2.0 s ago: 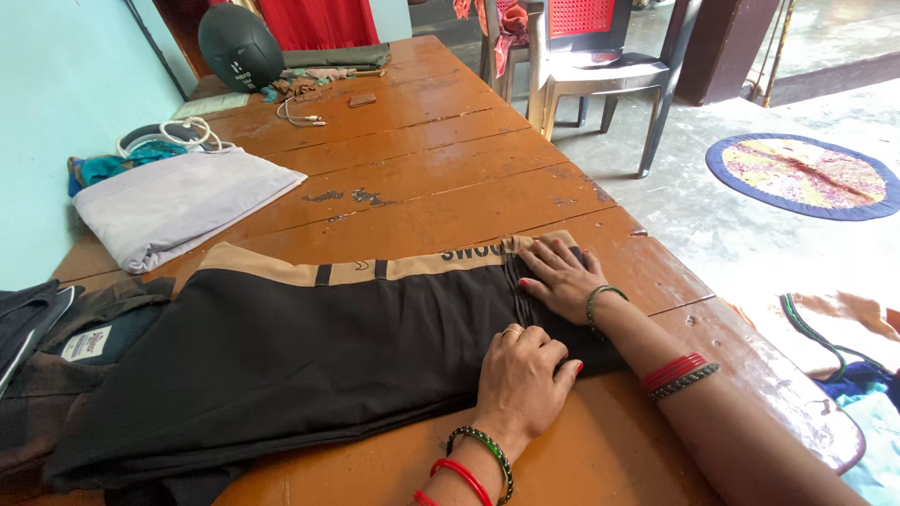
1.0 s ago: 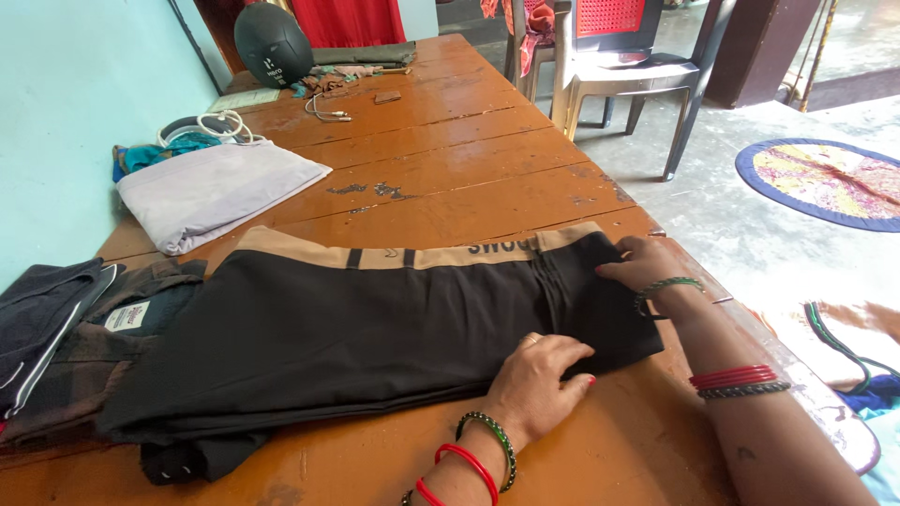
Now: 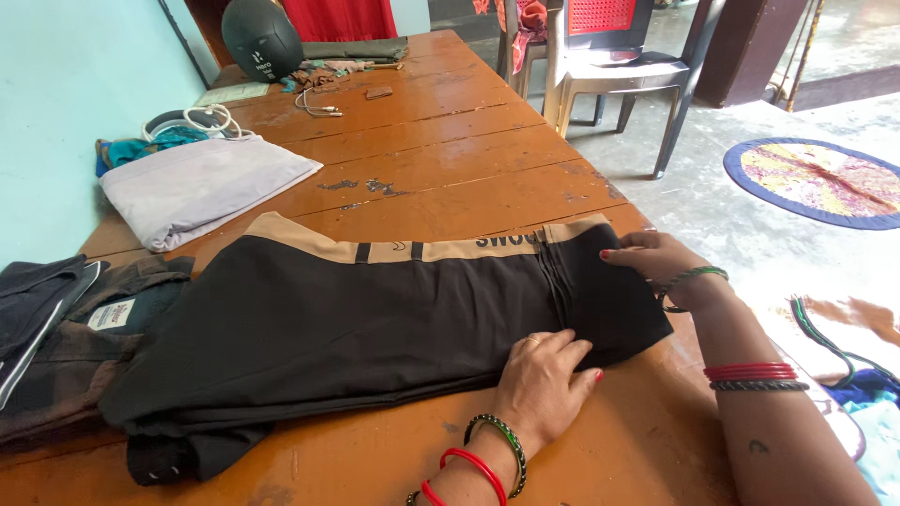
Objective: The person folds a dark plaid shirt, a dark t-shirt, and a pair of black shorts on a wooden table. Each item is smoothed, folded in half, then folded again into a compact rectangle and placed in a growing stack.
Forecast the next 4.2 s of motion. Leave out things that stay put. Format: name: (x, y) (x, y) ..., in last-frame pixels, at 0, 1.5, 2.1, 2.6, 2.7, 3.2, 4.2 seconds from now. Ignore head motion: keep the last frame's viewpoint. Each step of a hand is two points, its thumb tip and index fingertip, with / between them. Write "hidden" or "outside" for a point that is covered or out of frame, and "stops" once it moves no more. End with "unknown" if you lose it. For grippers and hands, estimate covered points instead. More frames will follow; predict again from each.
black pants with tan side stripe: (391, 326) (344, 327) (345, 327) (395, 325) (415, 322) (426, 321) (411, 326)
left hand: (599, 370)/(585, 339) (582, 372)/(561, 347) (576, 367)/(566, 349) (577, 341)/(543, 310) (587, 351)/(557, 323) (633, 359)/(607, 300) (651, 343)/(635, 334)
right hand: (604, 258)/(613, 255) (542, 283)/(551, 281) (528, 292)/(519, 278) (611, 273)/(590, 240) (638, 264)/(616, 226) (661, 251)/(642, 202) (652, 263)/(663, 233)

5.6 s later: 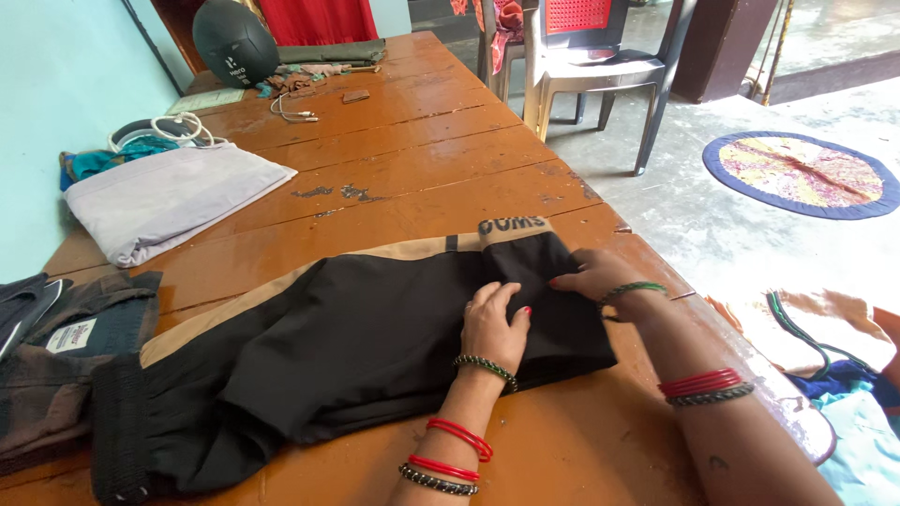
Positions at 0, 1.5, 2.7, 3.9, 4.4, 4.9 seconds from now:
black pants with tan side stripe: (359, 344) (385, 363) (380, 356) (435, 358) (418, 354) (405, 362)
left hand: (526, 311)/(515, 286) (532, 288)/(508, 286) (507, 265)/(482, 224) (366, 366)/(338, 318) (498, 444)/(489, 387) (584, 414)/(564, 352)
right hand: (556, 284)/(567, 271) (576, 254)/(560, 236) (533, 312)/(515, 278) (560, 313)/(549, 272) (571, 278)/(576, 264) (573, 284)/(596, 285)

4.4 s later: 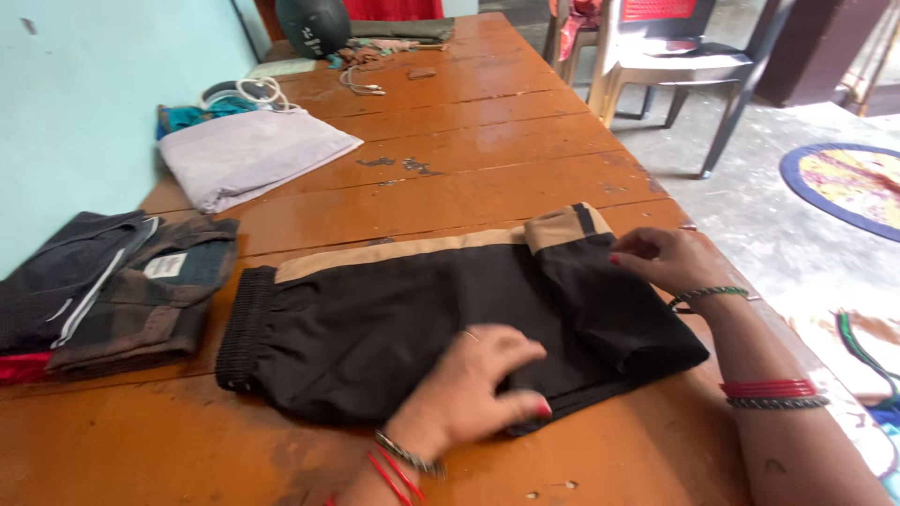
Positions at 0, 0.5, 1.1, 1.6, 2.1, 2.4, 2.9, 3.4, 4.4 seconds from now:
black pants with tan side stripe: (457, 323) (446, 328) (450, 329) (406, 335) (402, 329) (402, 329) (402, 329) (415, 330) (507, 324)
left hand: (533, 409)/(528, 357) (621, 390)/(606, 332) (556, 306)/(551, 284) (488, 283)/(477, 268) (471, 283)/(452, 230) (511, 266)/(501, 237) (499, 269)/(485, 229) (430, 321)/(416, 284) (478, 339)/(435, 297)
right hand: (617, 265)/(623, 253) (617, 273)/(640, 278) (608, 269)/(609, 259) (539, 320)/(510, 294) (558, 279)/(549, 264) (531, 357)/(513, 344) (524, 363)/(505, 351) (520, 305)/(547, 291) (610, 279)/(629, 254)

